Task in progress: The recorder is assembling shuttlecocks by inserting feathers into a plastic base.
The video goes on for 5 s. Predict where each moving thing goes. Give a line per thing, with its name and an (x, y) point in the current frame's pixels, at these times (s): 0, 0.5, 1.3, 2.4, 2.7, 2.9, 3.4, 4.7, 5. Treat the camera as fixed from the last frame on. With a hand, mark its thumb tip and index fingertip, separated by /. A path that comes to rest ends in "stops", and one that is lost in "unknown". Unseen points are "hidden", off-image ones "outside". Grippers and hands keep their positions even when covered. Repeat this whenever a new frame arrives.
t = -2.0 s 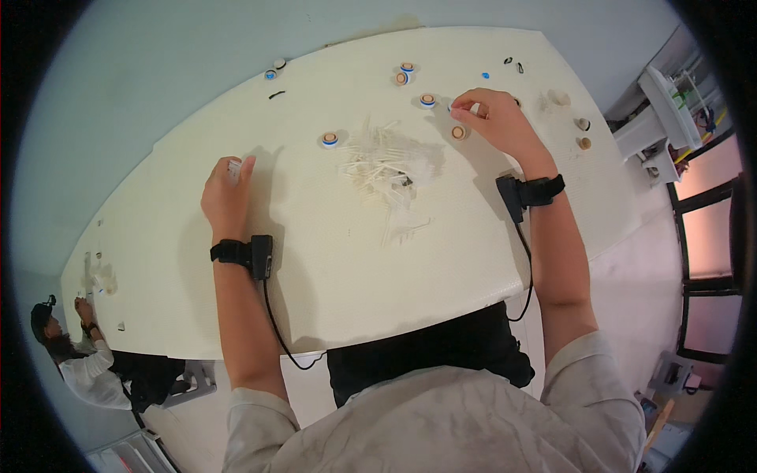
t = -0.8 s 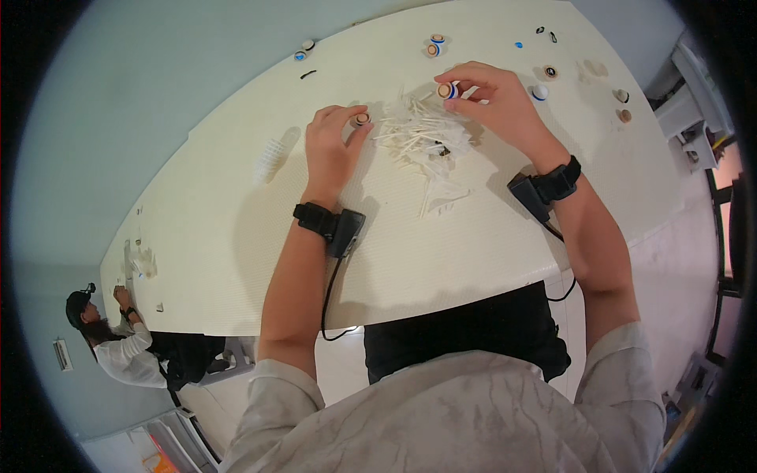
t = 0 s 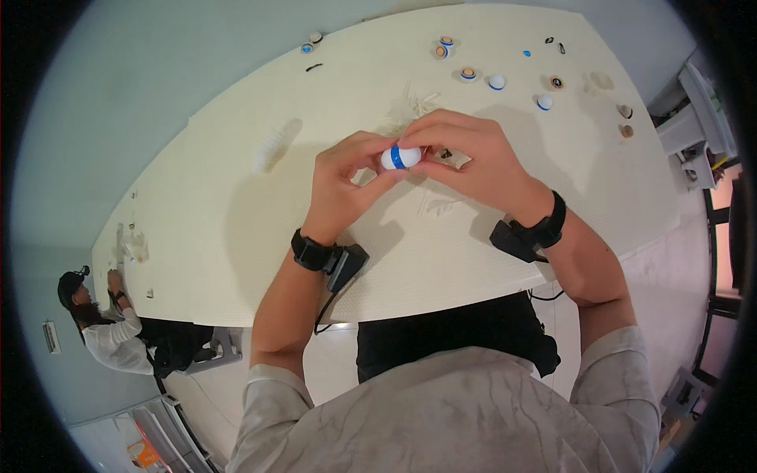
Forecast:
white shuttlecock head with blue band: (408, 156) (412, 167) (374, 189) (412, 205) (411, 204) (415, 202) (406, 201) hidden hidden
white shuttlecock head with blue band: (544, 103) (544, 103) (544, 103) (417, 192) (419, 194) (422, 187) (414, 185) (399, 188) (401, 198)
left hand: (396, 171)/(397, 139) (402, 181)/(403, 154) (389, 174)/(386, 191) (440, 210)/(447, 195) (439, 221)/(447, 192) (446, 226)/(444, 195) (441, 219)/(436, 204) (422, 187)/(407, 214) (432, 203)/(404, 217)
right hand: (417, 165)/(408, 142) (423, 172)/(411, 153) (417, 193)/(413, 162) (441, 200)/(416, 177) (443, 201)/(420, 180) (443, 200)/(419, 175) (436, 199)/(432, 184) (505, 80)/(503, 67) (504, 84)/(505, 69)

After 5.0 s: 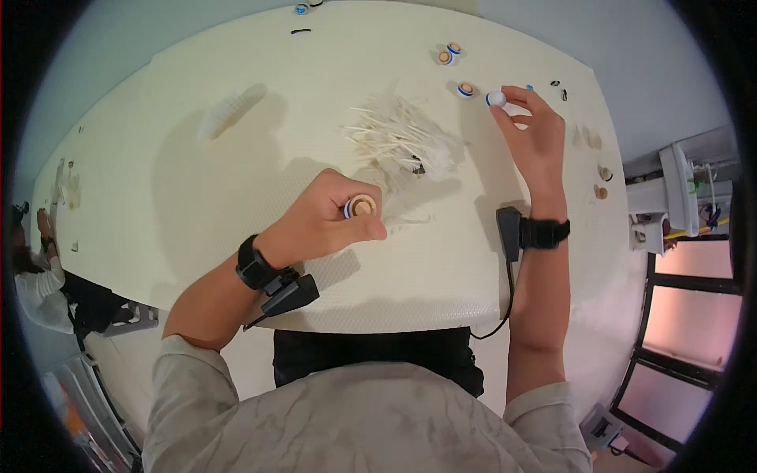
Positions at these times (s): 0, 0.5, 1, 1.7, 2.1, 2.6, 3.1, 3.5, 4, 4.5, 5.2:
white shuttlecock head with blue band: (360, 208) (356, 214) (349, 211) (341, 162) (339, 159) (344, 168) (345, 168) (347, 166) (347, 165) (346, 167) (336, 170)
white shuttlecock head with blue band: (496, 99) (373, 208) (362, 206) (342, 144) (340, 139) (343, 145) (345, 145) (347, 142) (351, 144) (349, 145) (340, 152)
left hand: (392, 220)/(353, 223) (394, 238)/(363, 226) (384, 221)/(373, 216) (313, 113)/(358, 165) (309, 113)/(355, 157) (316, 121)/(348, 171) (319, 120)/(348, 171) (320, 118)/(350, 168) (326, 114)/(368, 162) (323, 116)/(366, 162) (311, 115)/(358, 167)
right hand: (498, 109)/(504, 94) (391, 216)/(376, 188) (377, 216)/(372, 193) (357, 222)/(345, 167) (356, 212)/(347, 159) (352, 221)/(347, 164) (351, 221)/(348, 162) (358, 219)/(352, 158) (359, 220)/(350, 162) (361, 221)/(345, 167) (354, 221)/(339, 177)

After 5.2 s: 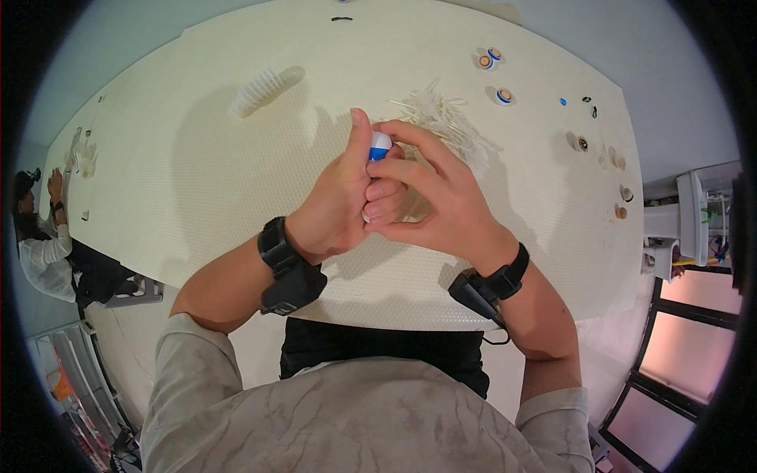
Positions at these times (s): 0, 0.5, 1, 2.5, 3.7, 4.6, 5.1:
white shuttlecock head with blue band: (375, 161) (370, 161) (367, 169) (375, 201) (379, 202) (380, 184) (376, 182)
white shuttlecock head with blue band: (380, 143) (373, 145) (370, 149) (383, 182) (385, 188) (389, 168) (383, 168)
white shuttlecock head with blue band: (503, 96) (503, 96) (503, 96) (466, 124) (401, 158) (402, 145) (393, 142)
white shuttlecock head with blue band: (485, 61) (485, 61) (485, 61) (485, 61) (485, 61) (474, 71) (404, 120)
left hand: (353, 104)/(395, 160) (353, 103)/(388, 151) (359, 112)/(385, 147) (378, 122)/(388, 190) (382, 130)/(400, 180) (386, 111)/(404, 168) (374, 107)/(400, 168)
right hand: (384, 214)/(377, 168) (382, 215)/(376, 172) (382, 222)/(373, 174) (459, 134)/(459, 109) (490, 93)/(496, 69) (479, 71)/(473, 64) (414, 135)/(403, 99)

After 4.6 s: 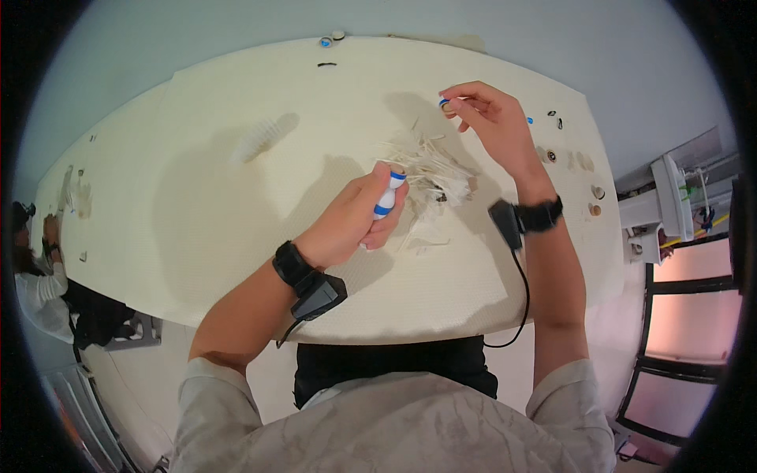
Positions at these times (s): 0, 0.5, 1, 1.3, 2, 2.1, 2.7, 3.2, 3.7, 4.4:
white shuttlecock head with blue band: (378, 215) (375, 214) (371, 213) (375, 221) (367, 207) (369, 209) (372, 208) (367, 196) hidden hidden
white shuttlecock head with blue band: (384, 201) (380, 201) (376, 199) (381, 205) (372, 192) (374, 194) (378, 194) (372, 182) (349, 174) (343, 172)
white shuttlecock head with blue band: (395, 180) (389, 178) (385, 175) (387, 180) (378, 168) (381, 169) (385, 170) (382, 161) (360, 159) (353, 153)
white shuttlecock head with blue band: (448, 105) (395, 158) (390, 155) (389, 159) (380, 147) (381, 149) (385, 150) (383, 144) (374, 148) (364, 138)
white shuttlecock head with blue band: (464, 89) (464, 89) (464, 89) (464, 89) (464, 89) (464, 89) (464, 89) (464, 89) (375, 115) (351, 121)
left hand: (378, 152)/(397, 199) (369, 148)/(394, 200) (366, 146)/(395, 199) (366, 146)/(404, 200) (359, 134)/(373, 202) (358, 138)/(376, 203) (369, 142)/(391, 191) (370, 137)/(393, 166) (382, 161)/(372, 134) (361, 150)/(365, 130)
right hand: (453, 105)/(447, 99) (405, 170)/(393, 140) (400, 169)/(387, 138) (401, 175)/(388, 146) (395, 157)/(377, 136) (395, 157)/(379, 138) (398, 154)/(384, 138) (467, 92)/(464, 71) (391, 126)/(360, 96) (369, 134)/(338, 95)

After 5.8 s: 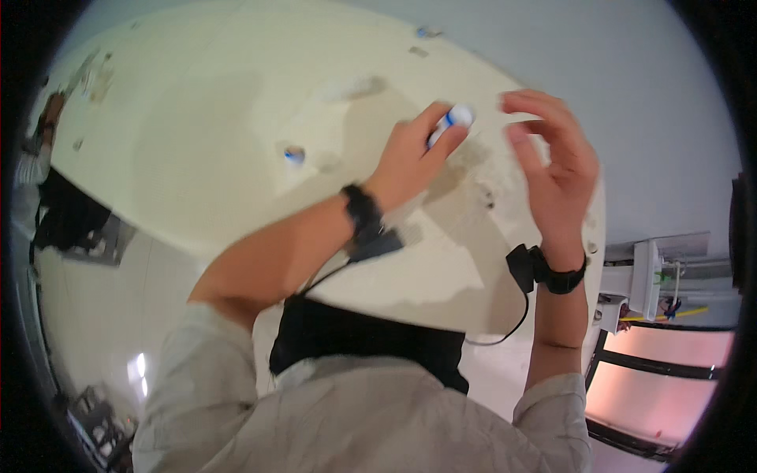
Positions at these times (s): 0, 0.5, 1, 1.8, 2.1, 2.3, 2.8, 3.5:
white shuttlecock head with blue band: (436, 137) (362, 38) (171, 183) hidden hidden hidden hidden (337, 130)
white shuttlecock head with blue band: (447, 124) (388, 17) (162, 159) hidden hidden hidden (337, 93) (361, 109)
white shuttlecock head with blue band: (460, 116) (409, 1) (162, 142) (284, 61) (308, 53) (304, 30) (349, 91) (366, 94)
white shuttlecock head with blue band: (293, 155) (293, 155) (241, 140) (329, 145) (364, 149) (403, 144) (381, 141) (410, 130)
single white plastic shuttlecock skirt: hidden hidden hidden hidden (382, 116) (382, 116) (382, 116) (409, 117)
left hand: (461, 124)/(455, 113) (411, 24)/(400, 21) (156, 139)/(180, 147) (292, 53)/(284, 78) (320, 48)/(310, 71) (316, 26)/(309, 44) (348, 94)/(342, 99) (368, 100)/(368, 116)
right hand: (510, 124)/(513, 96) (472, 103)/(463, 91) (249, 141)/(241, 133) (309, 115)/(315, 104) (359, 157)/(360, 141) (383, 151)/(392, 135) (372, 145)/(381, 136) (393, 135)/(401, 124)

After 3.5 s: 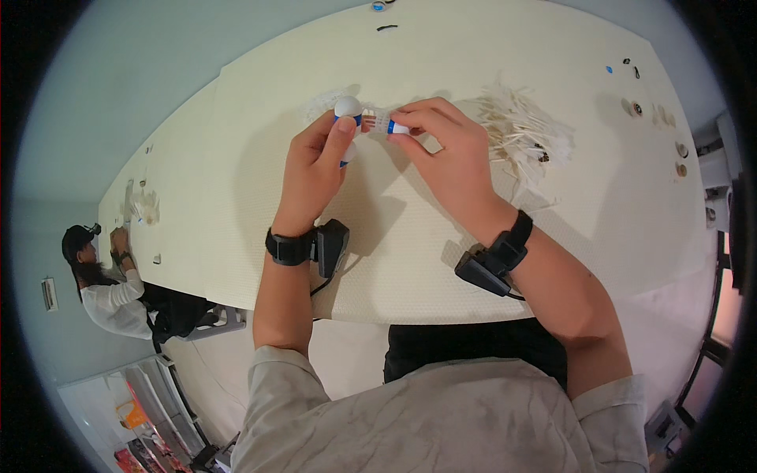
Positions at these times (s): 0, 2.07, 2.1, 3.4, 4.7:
white shuttlecock head with blue band: (348, 154) (304, 134) (305, 134) (374, 231) (374, 231)
white shuttlecock head with blue band: (352, 125) hidden hidden hidden (321, 103)
white shuttlecock head with blue band: (348, 109) (297, 102) (299, 102) (355, 106) (314, 89)
white shuttlecock head with blue band: (399, 127) hidden hidden (415, 101) (466, 146)
stack of white plastic shuttlecock skirts: (325, 104) (339, 95) (339, 95) hidden (374, 111)
single white plastic shuttlecock skirt: (377, 122) (360, 85) (359, 85) (389, 106) (453, 142)
left hand: (350, 115)/(368, 125) (292, 100)/(311, 112) (295, 99)/(314, 111) (363, 108)/(377, 106) (301, 90)/(342, 92)
right hand: (398, 131)/(399, 117) (372, 73)/(370, 72) (372, 73)/(370, 73) (407, 110)/(408, 87) (388, 270)/(370, 246)

